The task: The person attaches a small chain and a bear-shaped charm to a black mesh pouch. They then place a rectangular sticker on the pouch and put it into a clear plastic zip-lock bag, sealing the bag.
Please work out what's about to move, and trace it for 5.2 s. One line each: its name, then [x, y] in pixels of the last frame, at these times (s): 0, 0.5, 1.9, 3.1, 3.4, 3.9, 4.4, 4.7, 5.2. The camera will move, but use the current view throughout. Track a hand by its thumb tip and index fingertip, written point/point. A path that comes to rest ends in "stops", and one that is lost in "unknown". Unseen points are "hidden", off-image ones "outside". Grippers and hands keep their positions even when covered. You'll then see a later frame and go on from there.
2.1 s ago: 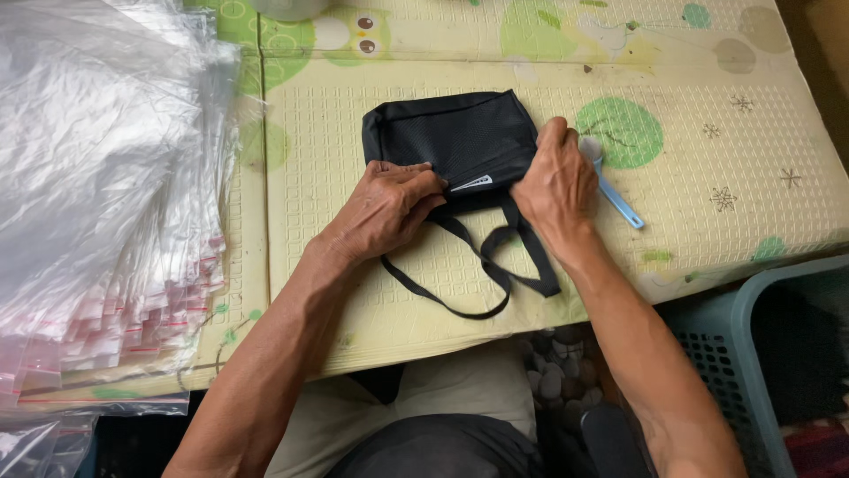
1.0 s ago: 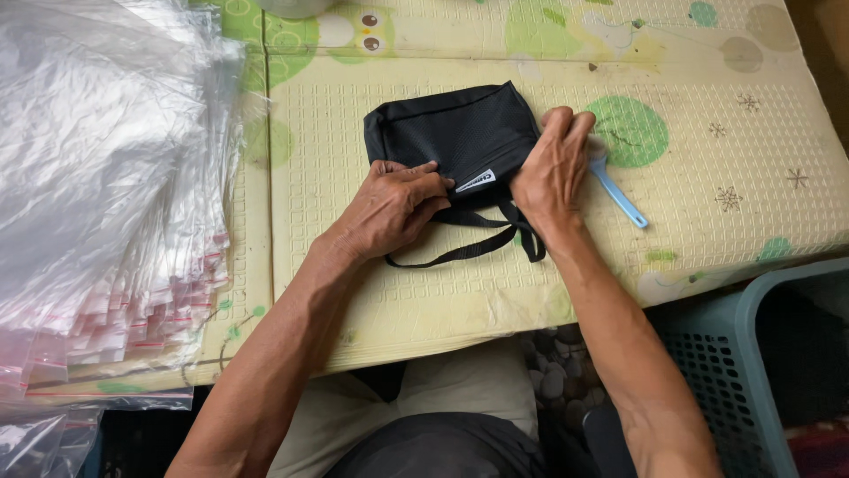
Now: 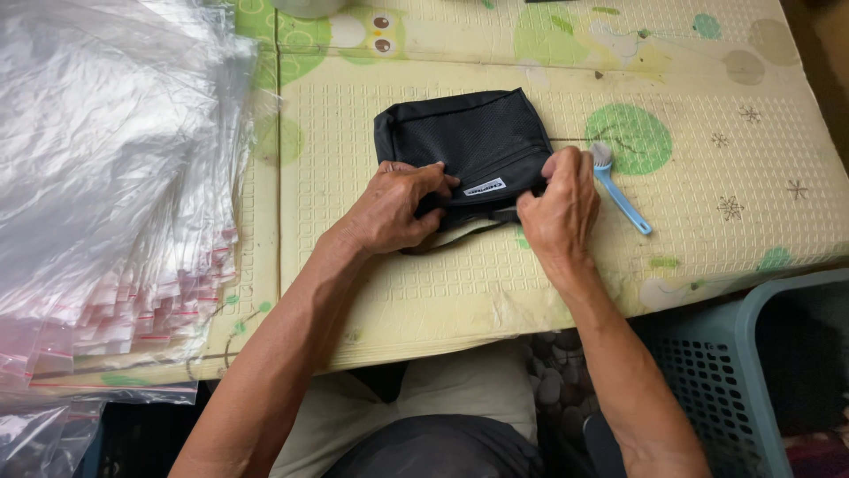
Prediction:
left hand: [438, 216]/[448, 199] [423, 230]/[446, 201] [423, 257]/[447, 204] [426, 230]/[437, 218] [399, 251]/[430, 254] [395, 249]/[410, 241] stops
right hand: [536, 192]/[550, 174] [538, 158]/[548, 142] [545, 164]/[535, 141] [435, 280]/[438, 274] [452, 284]/[454, 253] [517, 247]/[516, 230] [515, 230]/[553, 195] [555, 233]/[573, 229] [550, 229]/[541, 220]

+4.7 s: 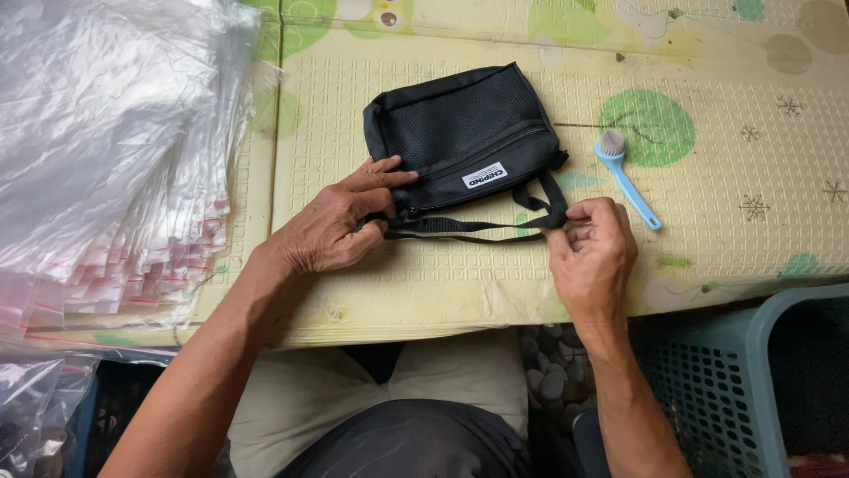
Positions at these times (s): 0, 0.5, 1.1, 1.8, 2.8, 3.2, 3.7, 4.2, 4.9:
black mesh pouch with strap: [462, 139] [460, 138] [460, 140] [460, 140] [471, 160] [464, 130] [463, 110] [467, 104] [461, 133]
left hand: [384, 227]/[397, 221] [386, 226]/[396, 224] [385, 221]/[394, 218] [386, 220]/[391, 222] [390, 198]/[369, 211] [377, 183]/[359, 203] [364, 184]/[363, 189] [402, 284]/[386, 277] [334, 359]/[346, 366]
right hand: [554, 223]/[572, 219] [550, 219]/[540, 208] [595, 222]/[578, 224] [643, 200]/[626, 188] [602, 241]/[622, 221] [519, 156]/[537, 144] [413, 250]/[426, 228] [525, 155]/[520, 135] [529, 142]/[523, 126]

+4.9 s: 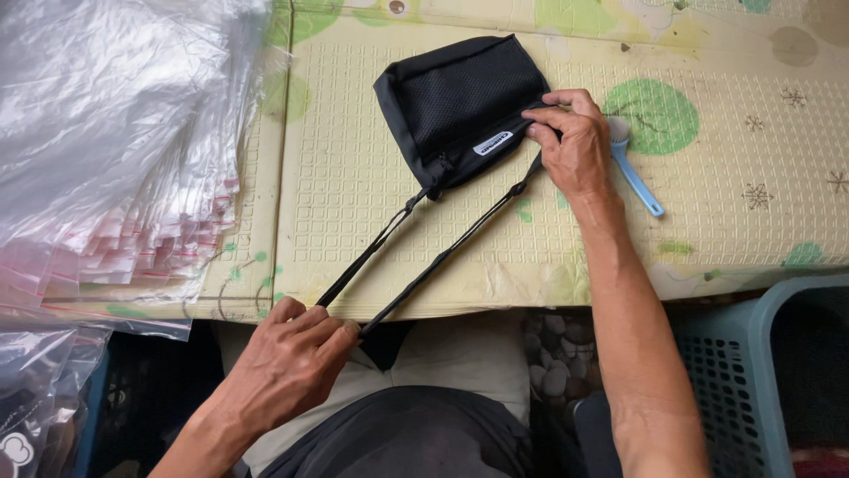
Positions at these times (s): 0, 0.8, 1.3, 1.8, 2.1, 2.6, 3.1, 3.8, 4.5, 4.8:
black mesh pouch with strap: [464, 113] [468, 93] [470, 98] [468, 98] [468, 100] [462, 99] [467, 105] [467, 112] stops
left hand: [336, 332]/[347, 338] [479, 145]/[469, 143] [469, 133]/[464, 137] [467, 153]/[463, 142] [469, 153]/[466, 143] [460, 146]/[462, 137] [456, 161]/[465, 156] [466, 135]/[454, 154] [463, 128]/[450, 152] [466, 136]/[458, 151]
right hand: [532, 126]/[525, 110] [544, 165]/[558, 160] [501, 158]/[517, 149] [548, 144]/[576, 98] [530, 155]/[576, 129] [468, 146]/[551, 109] [517, 160]/[516, 159] [521, 151]/[569, 86] [410, 201]/[425, 199] [416, 202]/[427, 201]

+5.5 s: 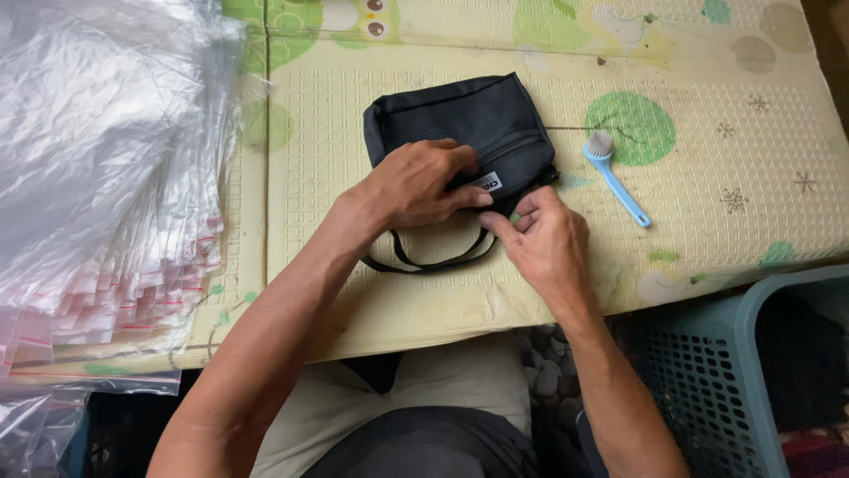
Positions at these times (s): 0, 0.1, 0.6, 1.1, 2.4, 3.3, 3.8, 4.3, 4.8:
black mesh pouch with strap: [459, 143] [459, 143] [457, 137] [458, 139] [454, 127] [461, 142] stops
left hand: [486, 197]/[470, 177] [494, 219]/[487, 180] [491, 188]/[497, 173] [490, 186]/[502, 173] [489, 156]/[483, 153] [494, 173]/[506, 153] [485, 185]/[507, 156] [485, 187]/[507, 158] [500, 168]/[517, 138]
right hand: [487, 218]/[521, 216] [493, 216]/[514, 216] [535, 181]/[537, 180] [527, 181]/[524, 180] [435, 246]/[477, 179] [496, 201]/[511, 205] [546, 181]/[551, 180] [539, 137]/[541, 120] [540, 175]/[559, 129]

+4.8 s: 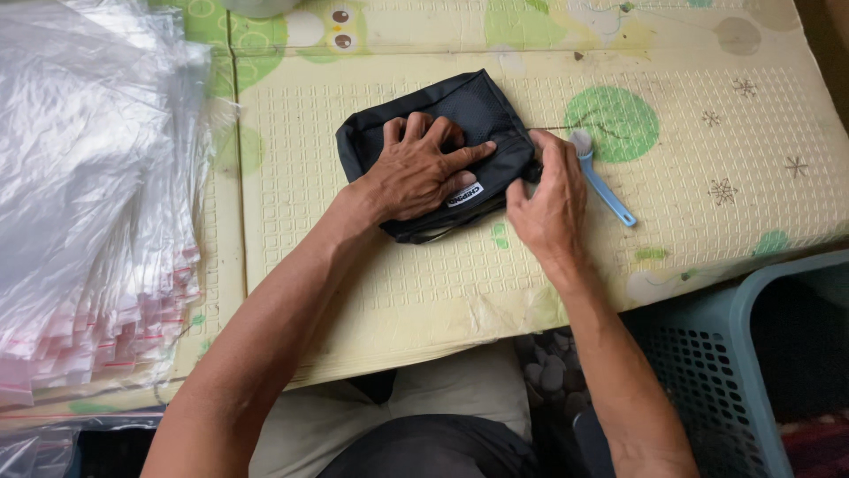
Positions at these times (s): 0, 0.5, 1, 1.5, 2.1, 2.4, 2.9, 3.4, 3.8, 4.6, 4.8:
black mesh pouch with strap: [436, 153] [431, 153] [430, 150] [426, 148] [424, 149] [425, 148] [429, 149] [426, 151] [420, 155] [414, 165] [414, 167]
left hand: [475, 177]/[491, 145] [477, 187]/[501, 152] [477, 194]/[510, 165] [473, 191]/[503, 167] [469, 191]/[502, 167] [467, 186]/[501, 165] [480, 201]/[481, 176] [466, 200]/[472, 192] [468, 199]/[475, 192] stops
right hand: [518, 181]/[533, 133] [513, 166]/[527, 140] [523, 172]/[541, 153] [450, 225]/[469, 216] [464, 208]/[476, 209] [484, 191]/[493, 188] [503, 193]/[528, 182] [521, 168]/[523, 172] [510, 158]/[532, 144] [511, 165]/[507, 165] [508, 172]/[514, 165]

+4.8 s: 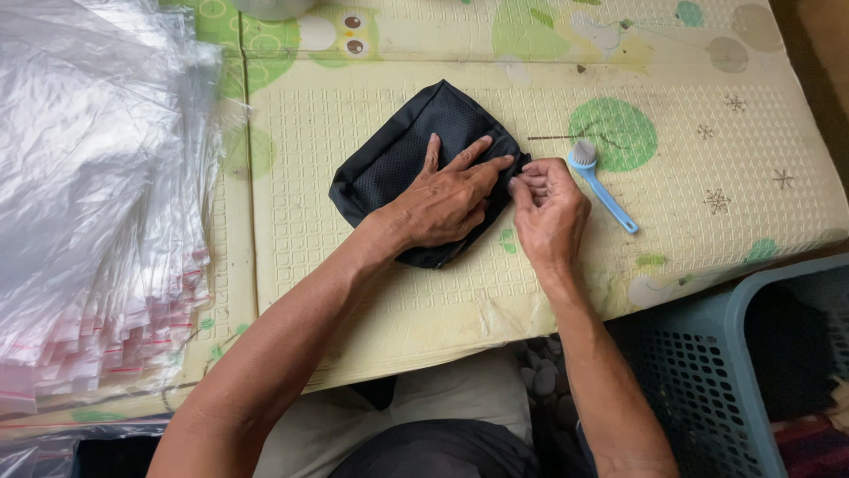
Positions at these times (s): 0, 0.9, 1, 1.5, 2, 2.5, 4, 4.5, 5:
left hand: [481, 210]/[489, 195] [480, 207]/[488, 196] [481, 205]/[486, 195] [479, 206]/[483, 198] [470, 210]/[476, 205] [466, 221]/[486, 210] [480, 206]/[476, 196] stops
right hand: [519, 180]/[525, 173] [502, 196]/[513, 188] [494, 203]/[514, 187] [511, 198]/[518, 196] [494, 203]/[535, 184] [516, 199]/[529, 189] [499, 216]/[518, 207] [512, 210]/[522, 209] [497, 222]/[519, 214]

